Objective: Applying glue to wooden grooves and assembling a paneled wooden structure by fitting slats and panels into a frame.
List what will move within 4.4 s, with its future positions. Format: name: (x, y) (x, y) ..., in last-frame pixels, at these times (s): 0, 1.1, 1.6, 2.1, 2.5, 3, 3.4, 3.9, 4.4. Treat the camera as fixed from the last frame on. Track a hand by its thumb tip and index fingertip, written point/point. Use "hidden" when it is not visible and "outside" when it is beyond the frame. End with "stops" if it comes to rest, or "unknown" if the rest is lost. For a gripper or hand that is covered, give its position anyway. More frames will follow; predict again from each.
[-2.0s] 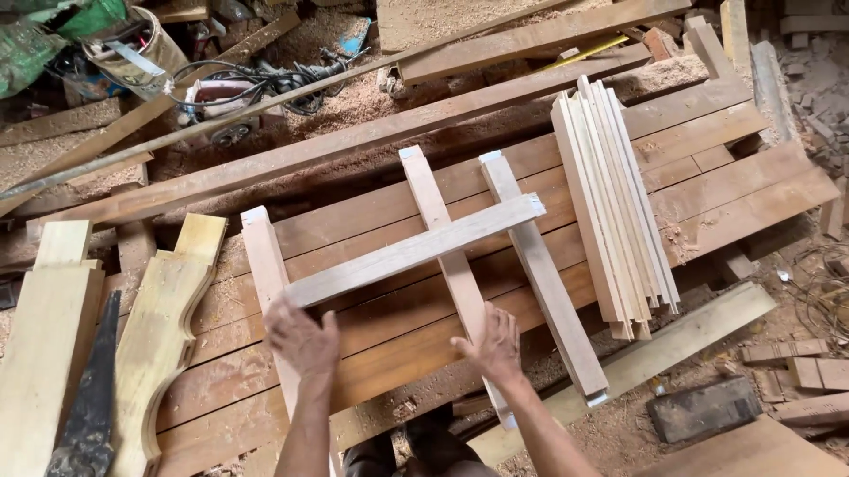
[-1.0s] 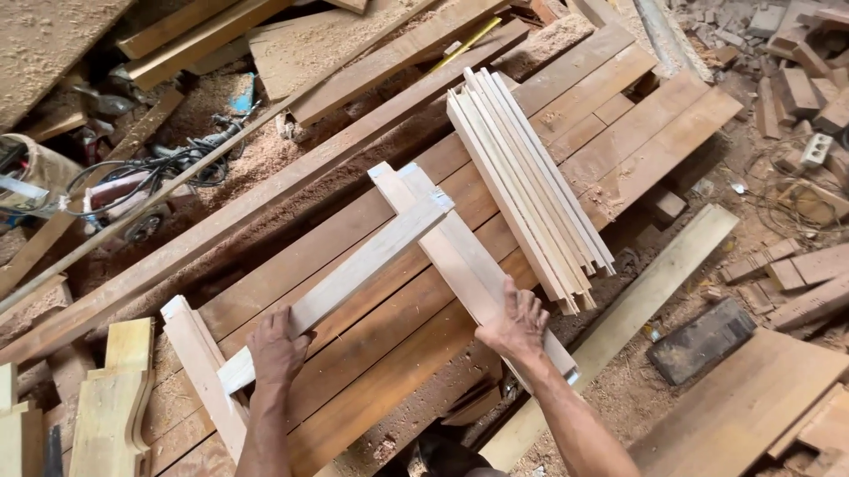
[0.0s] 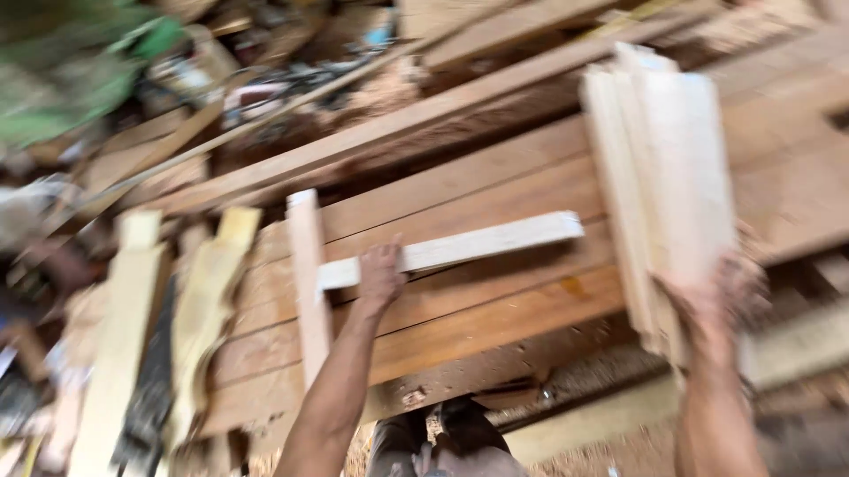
pair of pale tenoned wooden rails: (696, 212) (684, 240) stops
reddish raised wooden panel: hidden (515, 400) (515, 400) (515, 400) (515, 400) (526, 401) (523, 402) (520, 411) (533, 458)
right hand: (652, 274)/(736, 251) outside outside outside outside outside outside outside outside

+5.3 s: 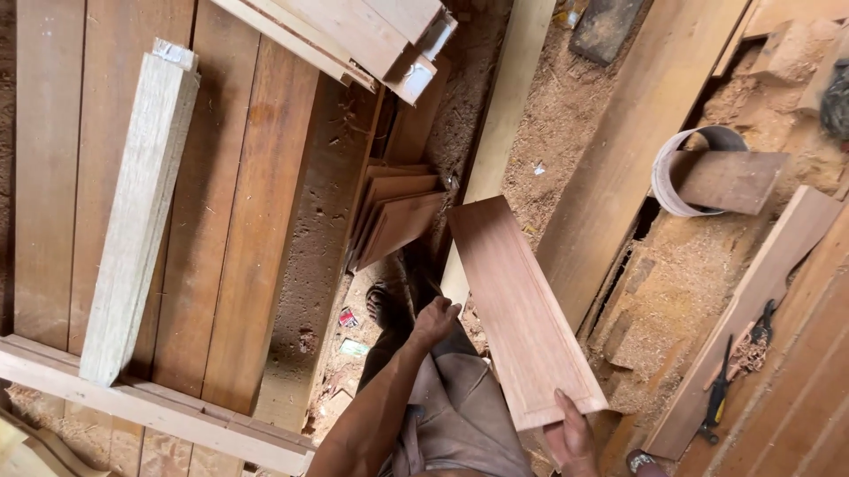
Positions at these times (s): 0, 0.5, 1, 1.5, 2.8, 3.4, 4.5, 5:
reddish raised wooden panel: (521, 311) (548, 333) (468, 315) (418, 346) (395, 314) (403, 313) (383, 308) (321, 312)
left hand: (459, 302)/(450, 303) (487, 276)/(505, 291) (472, 285)/(497, 279) (294, 385)/(343, 348) (292, 371)/(322, 353) (302, 362)/(342, 342) (268, 403)/(300, 372) (241, 423)/(264, 376)

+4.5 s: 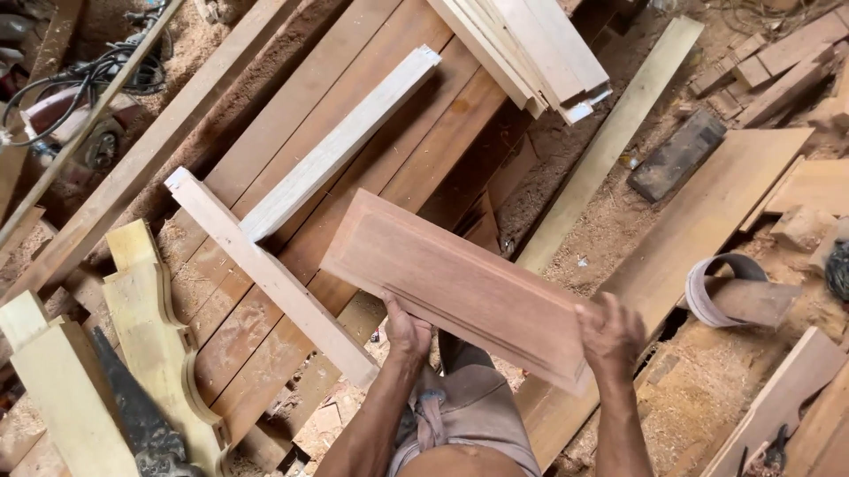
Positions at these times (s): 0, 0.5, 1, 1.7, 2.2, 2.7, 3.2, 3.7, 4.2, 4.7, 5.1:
reddish raised wooden panel: (462, 289) (443, 264) (462, 258) (446, 214) (438, 217) (441, 223) (433, 222) (430, 211) (430, 208) (424, 204) (415, 207)
left hand: (384, 291)/(404, 290) (389, 274)/(413, 253) (387, 282)/(409, 283) (337, 324)/(284, 318) (328, 331)/(277, 328) (324, 322)/(277, 324) (316, 321)/(274, 327) (318, 323)/(276, 324) (318, 322)/(276, 323) (318, 319)/(275, 322) (256, 255)/(213, 261)
right hand: (580, 312)/(605, 301) (540, 334)/(520, 334) (513, 274)/(498, 262) (480, 220)/(476, 215) (472, 224)/(463, 215) (475, 234)/(468, 222) (464, 231)/(463, 226) (464, 216)/(456, 207) (466, 209)/(460, 202) (460, 205)/(459, 200) (507, 184)/(499, 179)

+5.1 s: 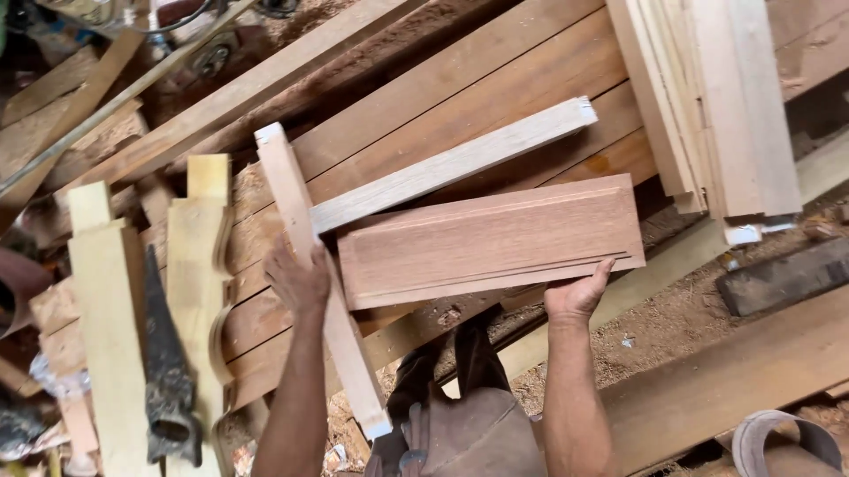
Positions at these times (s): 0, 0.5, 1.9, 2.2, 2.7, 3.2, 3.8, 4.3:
T-shaped wooden frame: (409, 182) (417, 184) (412, 193) (425, 187) (430, 190) (398, 191) (396, 186) (386, 174)
reddish raised wooden panel: (494, 242) (498, 234) (465, 234) (473, 232) (496, 233) (458, 231) (465, 223) (456, 209)
left hand: (321, 246)/(278, 237) (305, 204)/(285, 220) (327, 196)/(292, 188) (320, 198)/(281, 191) (315, 209)/(277, 226) (325, 211)/(285, 218) (385, 293)/(353, 266) (394, 300)/(365, 268)
right hand: (607, 265)/(597, 250) (611, 249)/(605, 245) (596, 175)/(612, 174) (592, 174)/(607, 171) (592, 177)/(605, 178) (610, 207)/(635, 194) outside (504, 330)/(532, 328)

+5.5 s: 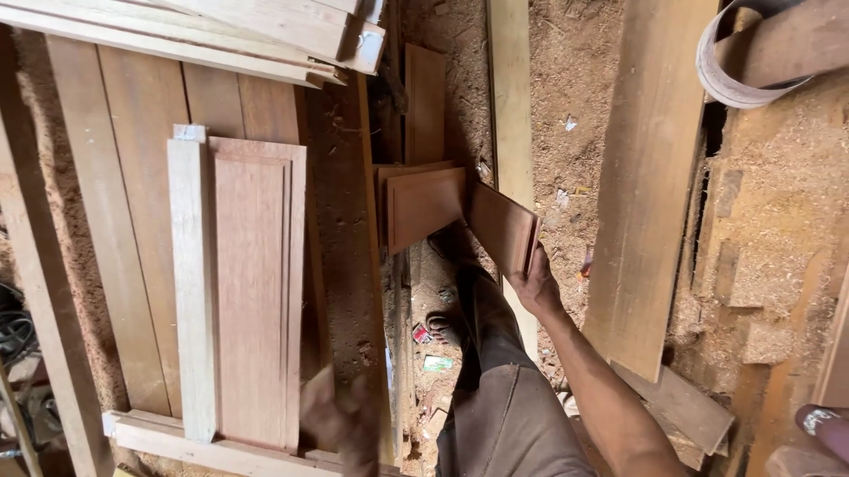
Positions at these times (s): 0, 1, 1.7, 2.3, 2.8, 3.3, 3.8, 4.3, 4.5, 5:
reddish raised wooden panel: (426, 205) (426, 205) (426, 205) (426, 205) (450, 201) (413, 250) (326, 370) (340, 350) (341, 346) (350, 378)
small stack of reddish wooden panels: (503, 228) (484, 205) (493, 217) (491, 211) (484, 210) (465, 211) (410, 245) hidden hidden hidden
left hand: (358, 376)/(329, 369) (476, 233)/(466, 227) (432, 251)/(418, 243) (420, 250)/(389, 246) (437, 235)/(427, 238) (390, 289)/(387, 304) outside outside outside outside
right hand: (520, 272)/(535, 254) (471, 256)/(490, 230) (505, 278)/(520, 262) (482, 269)/(507, 259) (477, 264)/(501, 257) (452, 257)/(465, 254) (420, 270)/(406, 288) (371, 283)/(363, 280) (377, 279)/(376, 268) (377, 317)/(356, 318)

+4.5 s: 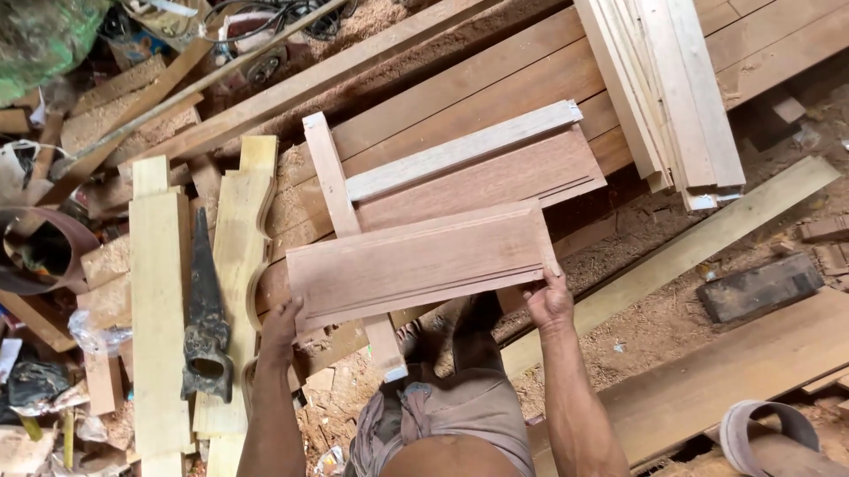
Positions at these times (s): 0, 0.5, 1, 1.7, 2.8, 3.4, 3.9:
reddish raised wooden panel: (422, 262) (423, 284) (392, 328) (433, 348) (522, 285) (518, 265) (522, 248)
left hand: (303, 296)/(298, 298) (247, 305)/(270, 293) (238, 321)/(271, 320) (290, 306)/(306, 301) (374, 245)/(388, 245) (409, 240)/(412, 250) (351, 235)/(346, 233)
right hand: (547, 267)/(551, 262) (577, 279)/(564, 267) (540, 287)/(515, 271) (559, 342)/(551, 341) (538, 241)/(546, 261) (550, 230)/(568, 253) (540, 203)/(554, 227)

